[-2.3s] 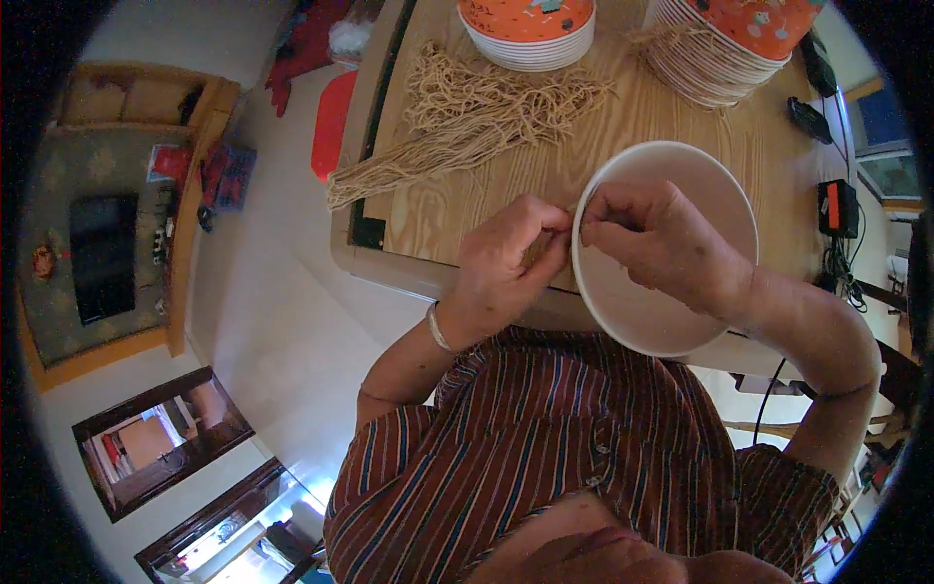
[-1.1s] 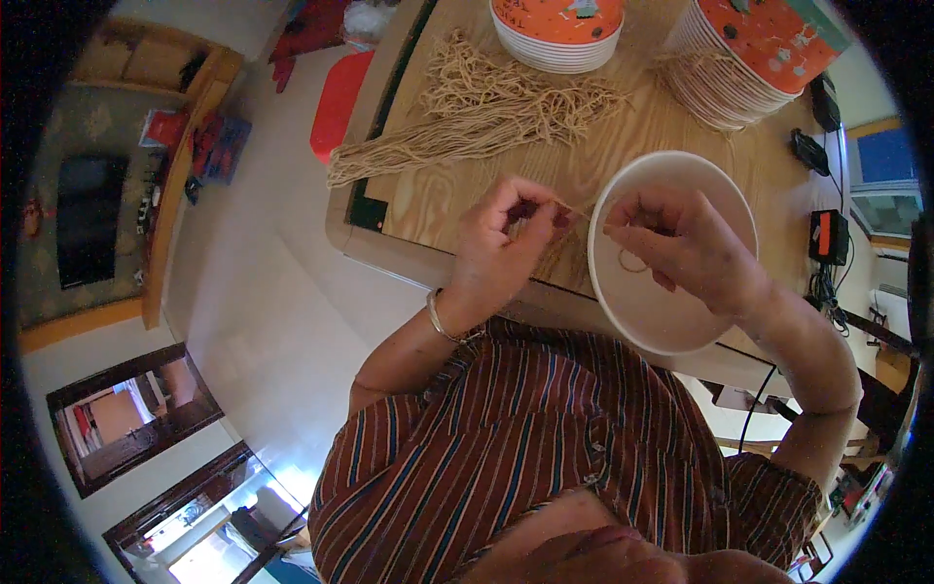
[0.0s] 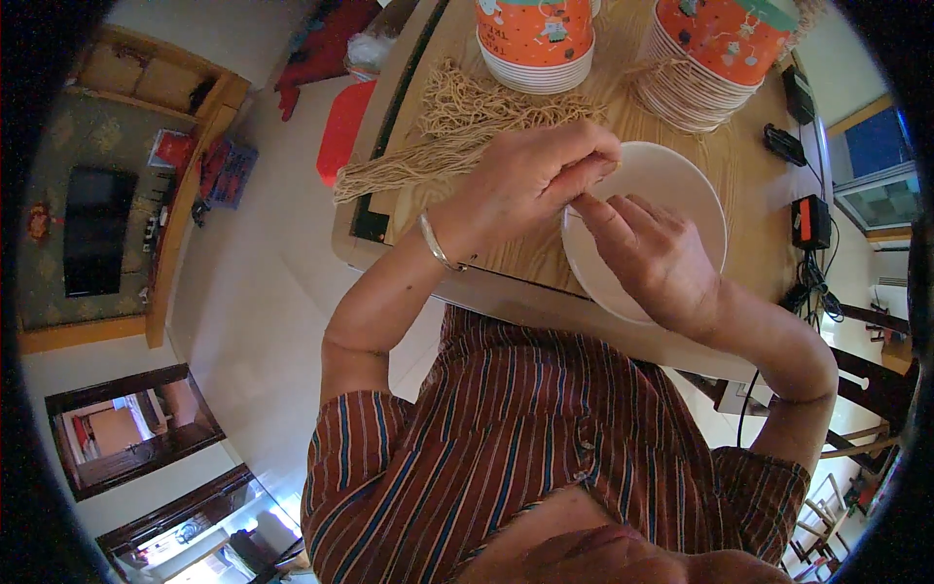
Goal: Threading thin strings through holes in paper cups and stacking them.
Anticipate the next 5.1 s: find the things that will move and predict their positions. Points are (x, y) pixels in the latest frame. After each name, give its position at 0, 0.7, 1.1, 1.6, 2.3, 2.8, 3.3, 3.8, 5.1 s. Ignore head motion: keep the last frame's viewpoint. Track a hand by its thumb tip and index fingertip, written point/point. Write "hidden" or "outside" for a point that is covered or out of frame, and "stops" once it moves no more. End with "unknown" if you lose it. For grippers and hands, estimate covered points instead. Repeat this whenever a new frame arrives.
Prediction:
white-lined paper cup: (645, 232) (654, 210) (668, 206) stops
thin tan string: (579, 196) (589, 207) (605, 211) (613, 215) (610, 215) (622, 224) (616, 221) (605, 217) (590, 209)
left hand: (599, 169)/(608, 158) (602, 183)/(618, 157) (585, 242)/(608, 229) (586, 243)/(606, 226) (593, 235)/(598, 226) (596, 239)/(608, 224) (598, 230)/(602, 218) (593, 224)/(593, 216) (566, 209)/(569, 198)
right hand: (608, 242)/(587, 203) (601, 214)/(611, 223) (605, 192)/(620, 222) (607, 193)/(616, 222) (603, 192)/(606, 222) (605, 195)/(605, 220) (603, 193)/(601, 219) (599, 194)/(599, 215) (598, 203)/(599, 214)

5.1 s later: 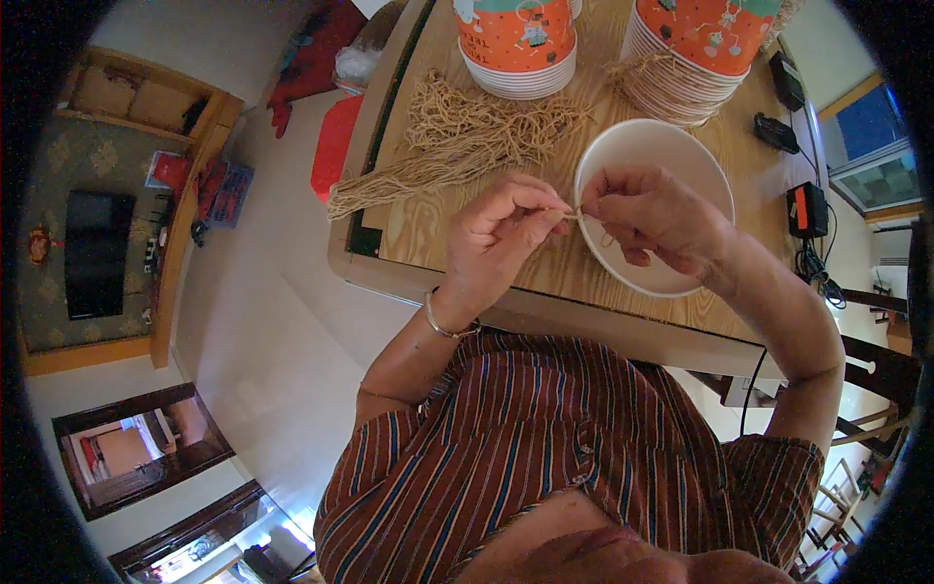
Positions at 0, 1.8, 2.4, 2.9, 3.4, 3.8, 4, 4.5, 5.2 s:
thin tan string: (578, 215) (584, 190) (584, 205) (582, 201) (583, 202) (587, 200) (589, 197) (594, 204) (595, 204)
left hand: (554, 216)/(557, 205) (572, 194)/(577, 185) (574, 189)/(569, 174) (573, 209)/(567, 201) (566, 212)/(566, 204) (578, 202)/(580, 193) (577, 202)/(580, 191) (581, 212)/(587, 197) (578, 208)/(584, 198)
right hand: (587, 208)/(589, 219) (592, 206)/(593, 201) (588, 214)/(590, 213) (588, 211)/(590, 210) (589, 214)/(592, 212) (603, 219)/(609, 206) (604, 218)/(610, 204) (607, 206)/(611, 196) (612, 210)/(612, 193)

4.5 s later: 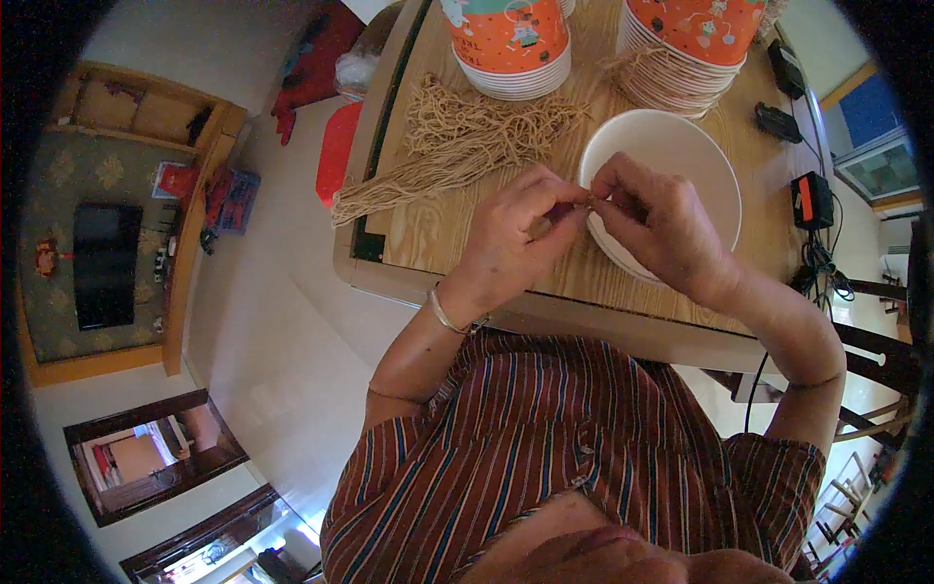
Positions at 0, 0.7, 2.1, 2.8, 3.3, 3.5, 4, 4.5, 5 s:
right hand: (603, 205)/(607, 195) (608, 209)/(607, 192) (604, 211)/(605, 223) (603, 210)/(607, 209) (611, 226)/(613, 205) (598, 228)/(609, 206) (590, 213)/(602, 190) (607, 201)/(606, 216) (610, 203)/(609, 214)

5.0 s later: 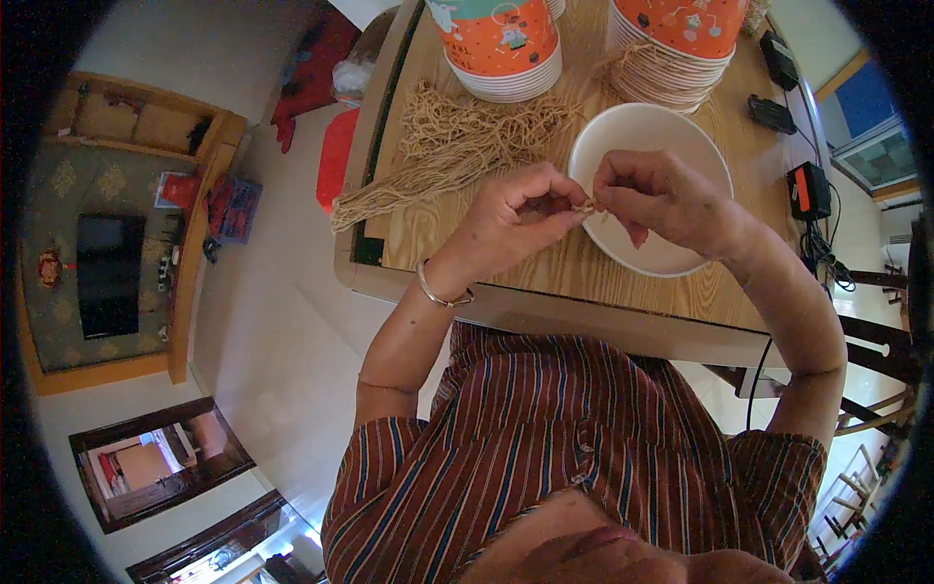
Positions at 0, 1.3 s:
thin tan string: (590, 206) (563, 204)
left hand: (577, 221)/(581, 206) (555, 217)/(552, 208)
right hand: (602, 201)/(602, 212) (580, 203)/(586, 201)

